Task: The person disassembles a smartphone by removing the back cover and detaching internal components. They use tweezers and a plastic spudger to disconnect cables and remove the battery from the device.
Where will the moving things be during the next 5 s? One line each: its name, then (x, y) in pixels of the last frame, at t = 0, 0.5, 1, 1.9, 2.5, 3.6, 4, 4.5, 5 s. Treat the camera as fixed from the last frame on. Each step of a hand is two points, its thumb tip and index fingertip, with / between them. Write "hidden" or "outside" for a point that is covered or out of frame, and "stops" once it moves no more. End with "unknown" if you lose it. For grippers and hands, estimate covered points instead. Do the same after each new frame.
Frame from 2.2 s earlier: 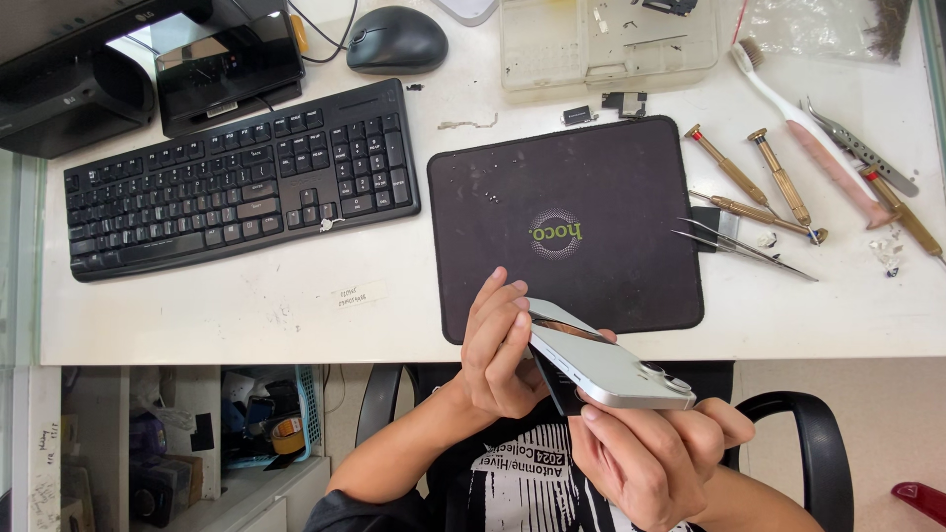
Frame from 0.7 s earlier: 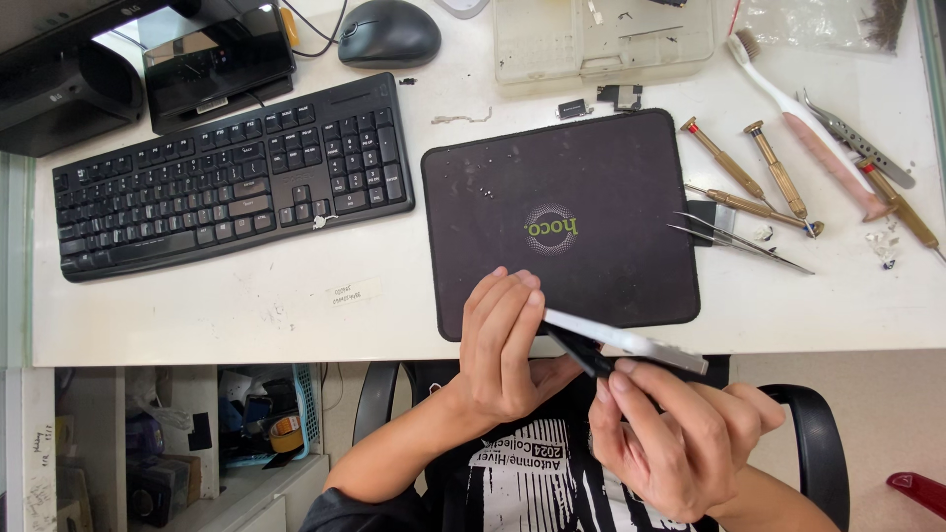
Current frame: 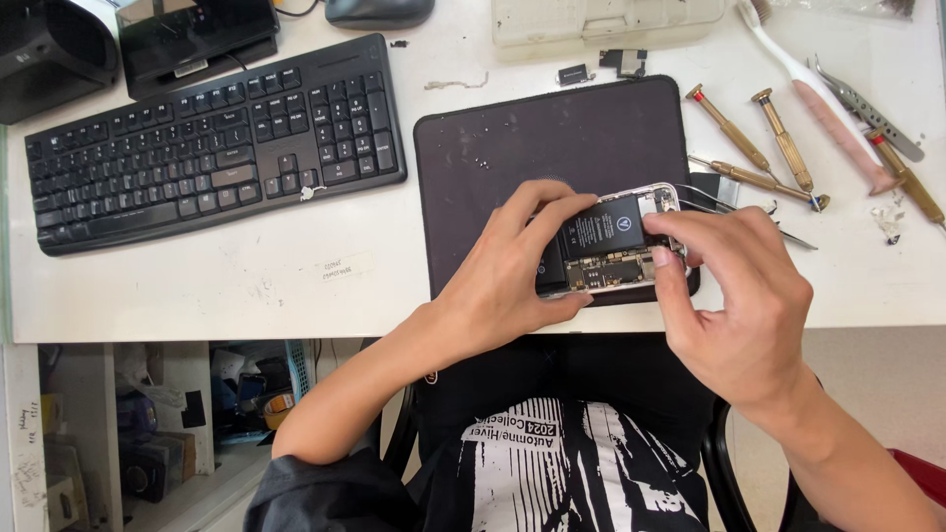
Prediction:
opened white smartphone: (599, 245) (597, 241) (594, 239) (587, 238) (590, 235) (569, 242) stops
left hand: (582, 302)/(591, 200) (592, 214)/(595, 198) (588, 205)/(593, 202) (578, 208)/(582, 205) (585, 202)/(587, 201) (585, 204)/(585, 204) (577, 209)/(585, 205) (583, 206)/(583, 201) (585, 200)/(587, 201)
right hand: (660, 248)/(657, 215) (663, 239)/(661, 210) (626, 280)/(632, 267) (600, 281)/(590, 264) (639, 269)/(626, 251) (609, 247)/(592, 232) (608, 242)/(584, 232) (602, 245)/(586, 233) (618, 251)/(603, 226)

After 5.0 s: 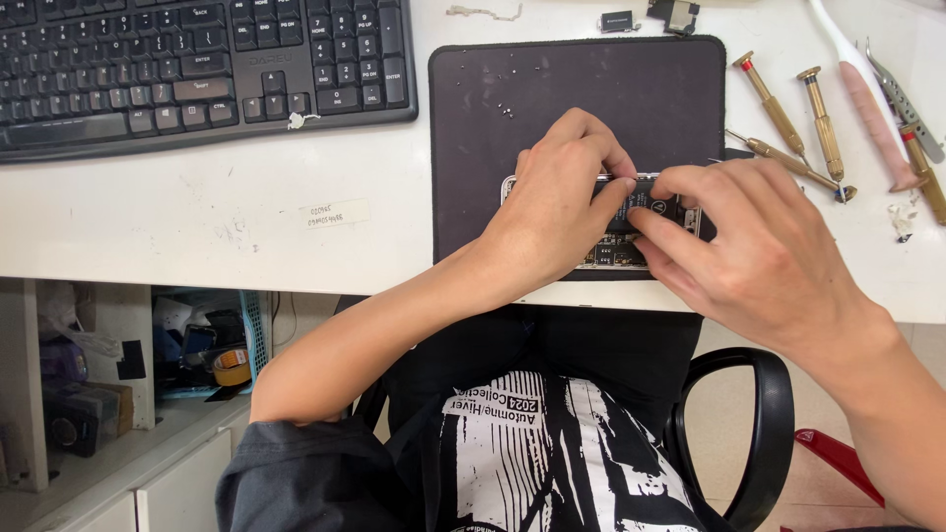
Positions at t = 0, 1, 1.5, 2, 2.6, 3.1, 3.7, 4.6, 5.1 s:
right hand: (656, 241)/(648, 214) (651, 237)/(645, 226) (677, 238)/(676, 220) (643, 238)/(643, 216) (663, 238)/(638, 217) (718, 227)/(713, 194) (690, 274)/(691, 202) (689, 217)/(693, 208) (687, 208)/(683, 200)

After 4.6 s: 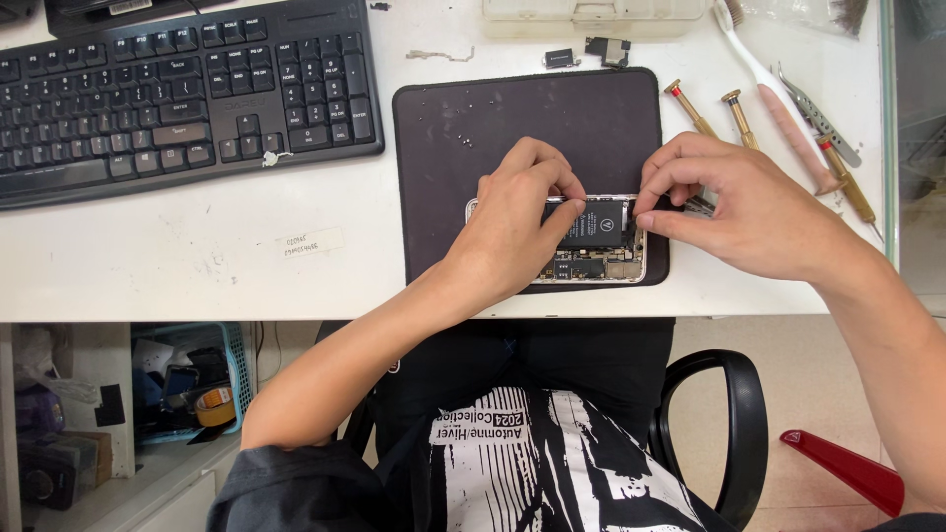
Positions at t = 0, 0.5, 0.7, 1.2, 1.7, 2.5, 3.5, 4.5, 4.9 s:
right hand: (640, 224)/(642, 215) (636, 215)/(632, 209) (645, 224)/(637, 209) (642, 230)/(643, 226) (636, 234)/(637, 230) (653, 223)/(661, 201) (626, 255)/(628, 220) (641, 239)/(623, 215) (630, 241)/(629, 211)

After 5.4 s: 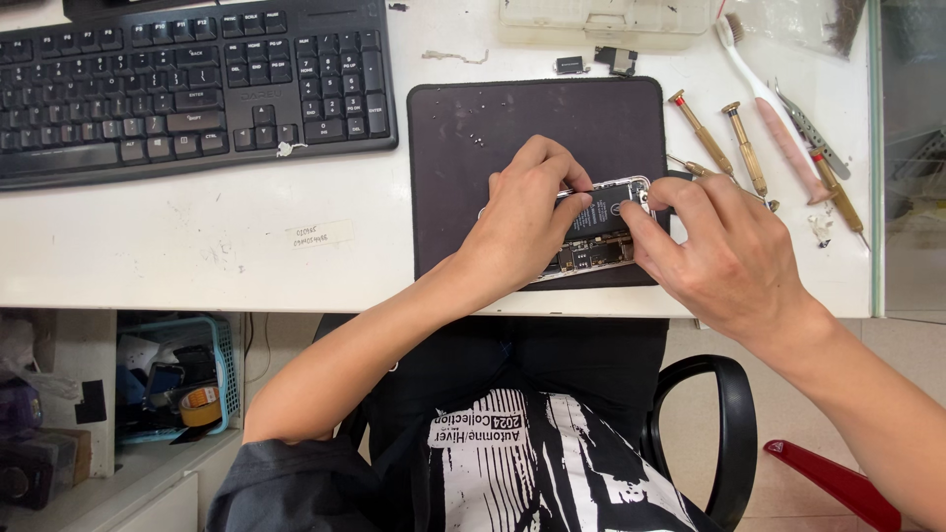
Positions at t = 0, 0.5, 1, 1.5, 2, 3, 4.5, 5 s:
opened white smartphone: (571, 232) (567, 232) (568, 238) (569, 242) (566, 245) (560, 250) (577, 238) (589, 244)
black phone battery: (591, 213) (591, 215) (589, 221) (589, 224) (586, 226) (583, 234) (585, 236) (593, 250)
left hand: (583, 200)/(579, 194) (583, 201)/(579, 198) (582, 206)/(579, 201) (581, 208)/(577, 203) (579, 203)/(577, 204) (582, 216)/(577, 213) (536, 300)/(533, 184) (536, 295)/(538, 202)
right hand: (644, 233)/(631, 207) (656, 232)/(651, 205) (635, 248)/(631, 226) (633, 242)/(627, 224) (644, 256)/(647, 251) unknown

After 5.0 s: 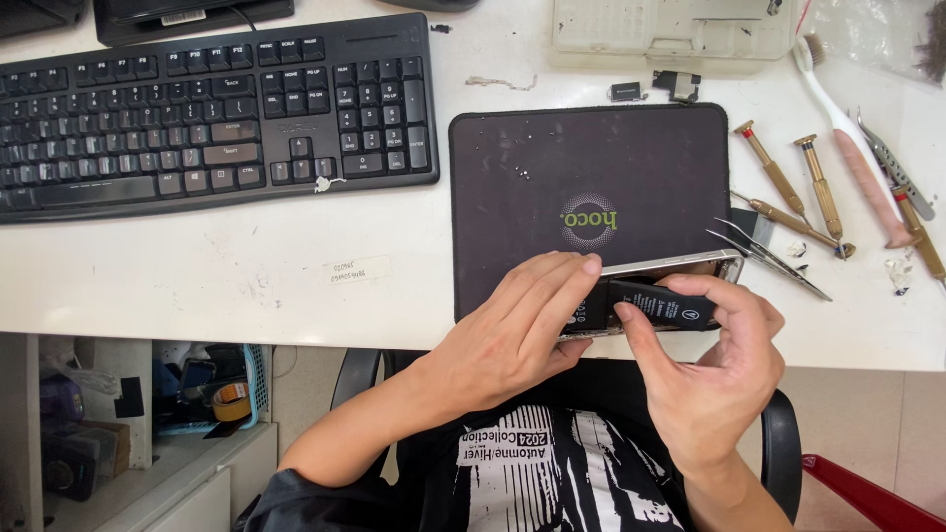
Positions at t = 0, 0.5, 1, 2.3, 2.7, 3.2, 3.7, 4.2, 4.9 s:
opened white smartphone: (643, 299) (649, 296) (638, 290) (640, 297) (643, 293) (645, 294) (650, 295) (632, 322) (648, 297)
left hand: (580, 343)/(592, 260) (586, 341)/(594, 272) (583, 339)/(579, 244) (572, 330)/(593, 293) (612, 314)/(631, 271) (607, 321)/(647, 276) (600, 324)/(622, 274) (598, 378)/(610, 319) (596, 327)/(604, 293)
right hand: (622, 311)/(674, 281) (621, 320)/(677, 289) (626, 302)/(677, 267) (635, 326)/(688, 303) (648, 312)/(692, 298) (652, 330)/(675, 328) (656, 334)/(673, 337) (653, 383)/(662, 379) (669, 334)/(683, 327)

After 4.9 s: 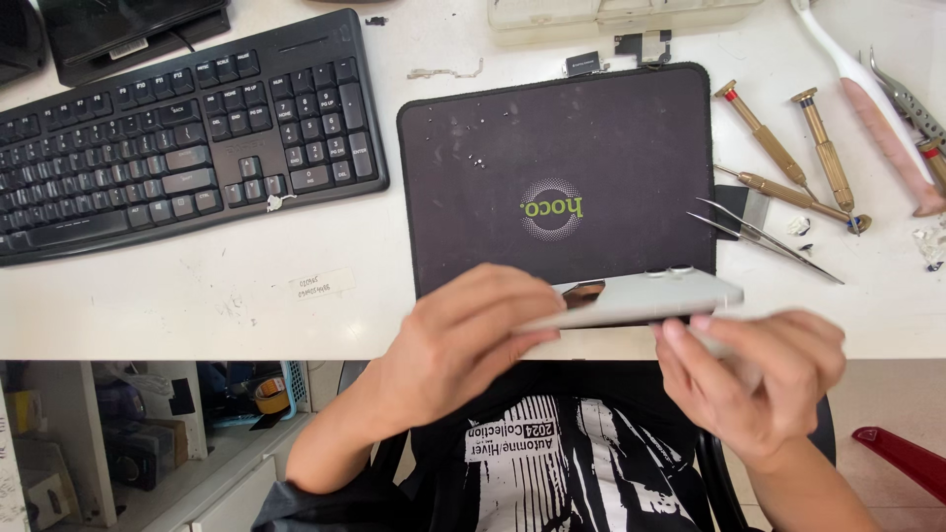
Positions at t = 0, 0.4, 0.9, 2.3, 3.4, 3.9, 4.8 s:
opened white smartphone: (621, 301) (585, 285) (585, 316) (622, 258) (611, 253) stops
black phone battery: hidden (589, 267) (580, 293) (600, 247) (591, 240) stops
curved silver tweezers: (767, 241) (767, 241) (767, 241) (767, 301) (703, 340) (690, 335) (684, 336)
left hand: (555, 342)/(561, 306) (522, 267)/(541, 264) (520, 327)/(540, 305) (590, 365)/(573, 273) (587, 352)/(583, 278) stops
right hand: (659, 335)/(668, 330) (656, 281)/(692, 249) (622, 329)/(674, 264) (752, 296)/(764, 281) (692, 349)/(677, 322) (679, 346)/(665, 312) (665, 333)/(656, 305)

